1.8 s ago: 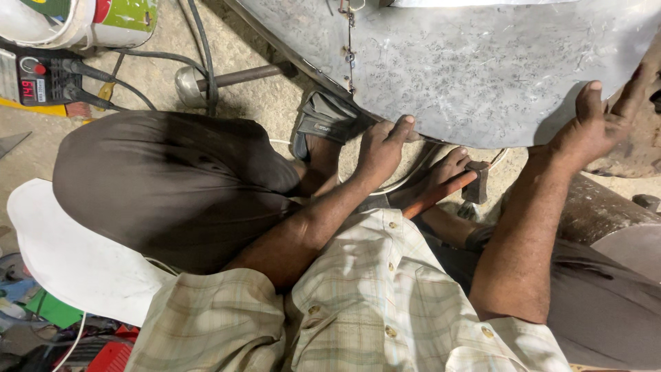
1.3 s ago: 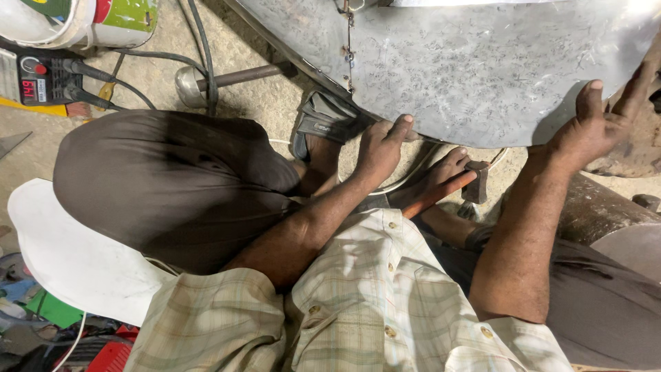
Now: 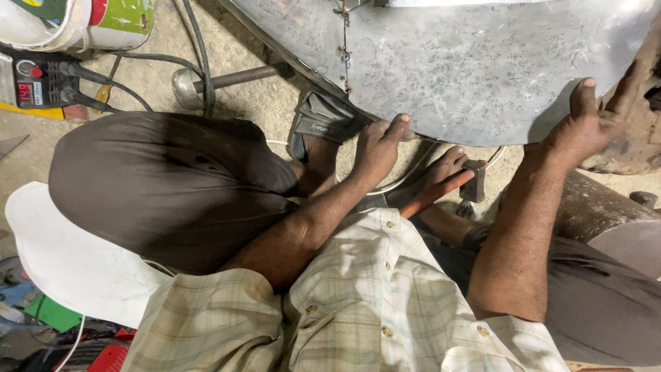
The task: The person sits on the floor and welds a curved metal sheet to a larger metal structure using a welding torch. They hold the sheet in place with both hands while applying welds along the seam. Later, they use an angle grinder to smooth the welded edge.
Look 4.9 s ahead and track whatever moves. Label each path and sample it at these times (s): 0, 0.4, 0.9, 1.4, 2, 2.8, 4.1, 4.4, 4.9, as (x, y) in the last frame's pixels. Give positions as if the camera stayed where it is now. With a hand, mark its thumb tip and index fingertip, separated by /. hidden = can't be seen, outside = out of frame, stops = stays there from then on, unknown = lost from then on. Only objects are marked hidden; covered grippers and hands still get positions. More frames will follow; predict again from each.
curved metal sheet: (492, 72) (491, 73) (492, 72) (498, 66) (511, 55) (523, 41) outside stops
left hand: (405, 119)/(408, 137) (405, 118)/(408, 136) (405, 119)/(407, 138) (410, 114)/(412, 131) (421, 102)/(423, 120) (436, 87)/(437, 108) (471, 39)/(467, 64) stops
right hand: (587, 84)/(640, 68) (584, 85)/(641, 67) (588, 83)/(641, 76) (591, 76)/(649, 59) (602, 63)/(656, 41) (619, 50)/outside outside outside outside

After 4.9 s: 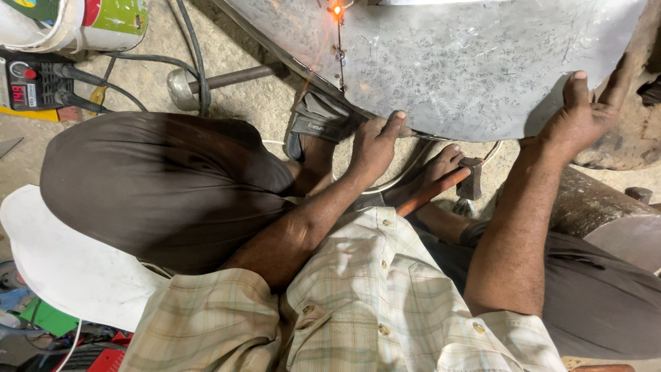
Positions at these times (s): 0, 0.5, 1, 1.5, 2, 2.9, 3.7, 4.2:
curved metal sheet: (485, 69) (490, 62) (586, 28) (530, 53) (531, 66) (537, 74) (535, 76) (537, 80)
left hand: (402, 115)/(406, 133) (406, 107)/(409, 123) (490, 96)/(467, 118) (449, 109)/(435, 121) (451, 122)/(433, 138) (456, 134)/(437, 150) (460, 136)/(447, 150) (470, 141)/(440, 157)
right hand: (576, 77)/(633, 57) (584, 61)/(645, 42) outside (623, 70)/outside (627, 83)/outside (640, 86)/outside (641, 82)/outside (655, 87)/outside

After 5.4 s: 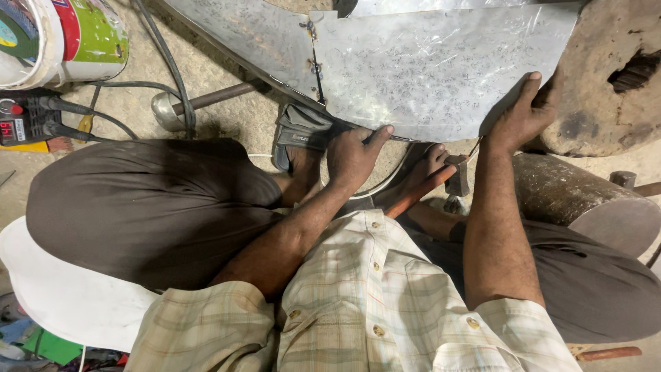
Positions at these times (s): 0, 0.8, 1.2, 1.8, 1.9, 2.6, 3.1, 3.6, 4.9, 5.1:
curved metal sheet: (442, 72) (454, 80) (455, 85) (395, 118) (387, 128) (346, 169) (351, 167) (381, 155) (353, 264) (315, 264)
left hand: (392, 129)/(375, 146) (399, 132)/(392, 150) (398, 136)/(389, 152) (379, 168)/(366, 177) (381, 187)/(368, 195) (358, 241)/(350, 226) (353, 239)/(348, 227) (358, 235)/(354, 222) (361, 242)/(358, 227) (357, 241)/(352, 228)
right hand: (537, 74)/(560, 65) (557, 74)/(553, 64) (551, 80)/(550, 69) (517, 90)/(554, 83) (514, 96)/(558, 83) (496, 106)/(553, 88) (495, 112)/(534, 94) (487, 132)/(500, 129) (472, 168)/(538, 163) (513, 186)/(537, 181)

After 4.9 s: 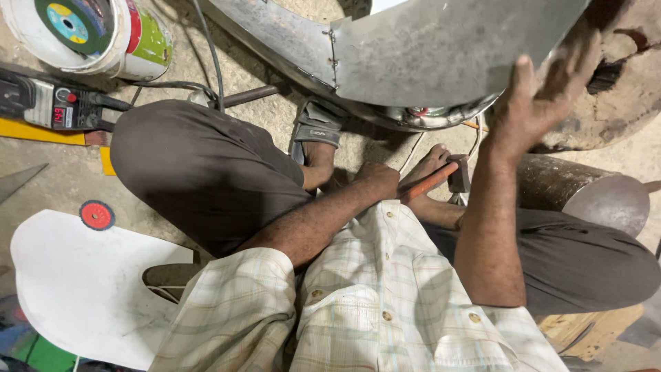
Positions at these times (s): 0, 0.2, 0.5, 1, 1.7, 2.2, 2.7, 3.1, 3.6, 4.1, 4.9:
curved metal sheet: (454, 50) (413, 67) (413, 67) (402, 53) outside outside outside outside outside (309, 211) (251, 74)
red-handled metal shears: (418, 111) (418, 111) (418, 111) (418, 111) (418, 111) (418, 111) (418, 111) (418, 111) (418, 111) (418, 111) (383, 127)
left hand: (395, 198)/(389, 187) (390, 198)/(384, 188) (392, 202)/(384, 191) (393, 203)/(384, 189) (397, 177)/(390, 167) (402, 172)/(393, 164) (402, 178)/(393, 169) (411, 130)/(382, 107) (400, 187)/(386, 209) (247, 184)/(259, 188) (207, 92)/(224, 86)
right hand: (520, 65)/(581, 53) (546, 117)/(566, 121) (501, 102)/(512, 101) (445, 74)/(481, 37) (468, 14)/(481, 21) (488, 1)/(496, 8) outside outside unknown

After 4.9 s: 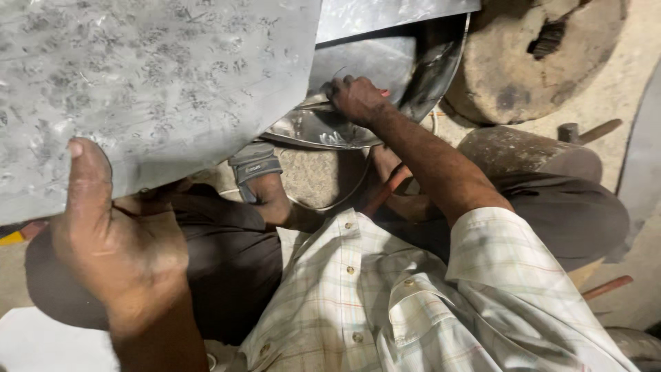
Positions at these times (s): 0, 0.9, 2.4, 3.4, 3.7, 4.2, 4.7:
curved metal sheet: (155, 88) (373, 97) (374, 82) (373, 90) (378, 89) stops
red-handled metal shears: (346, 98) (533, 98) stops
left hand: (75, 148)/(109, 124) (362, 135)/(366, 129) (332, 133)/(337, 144) (331, 139)/(335, 145) stops
right hand: (344, 99)/(336, 87) (458, 144)/(458, 117) (440, 112)/(444, 98) (446, 109)/(463, 75) stops

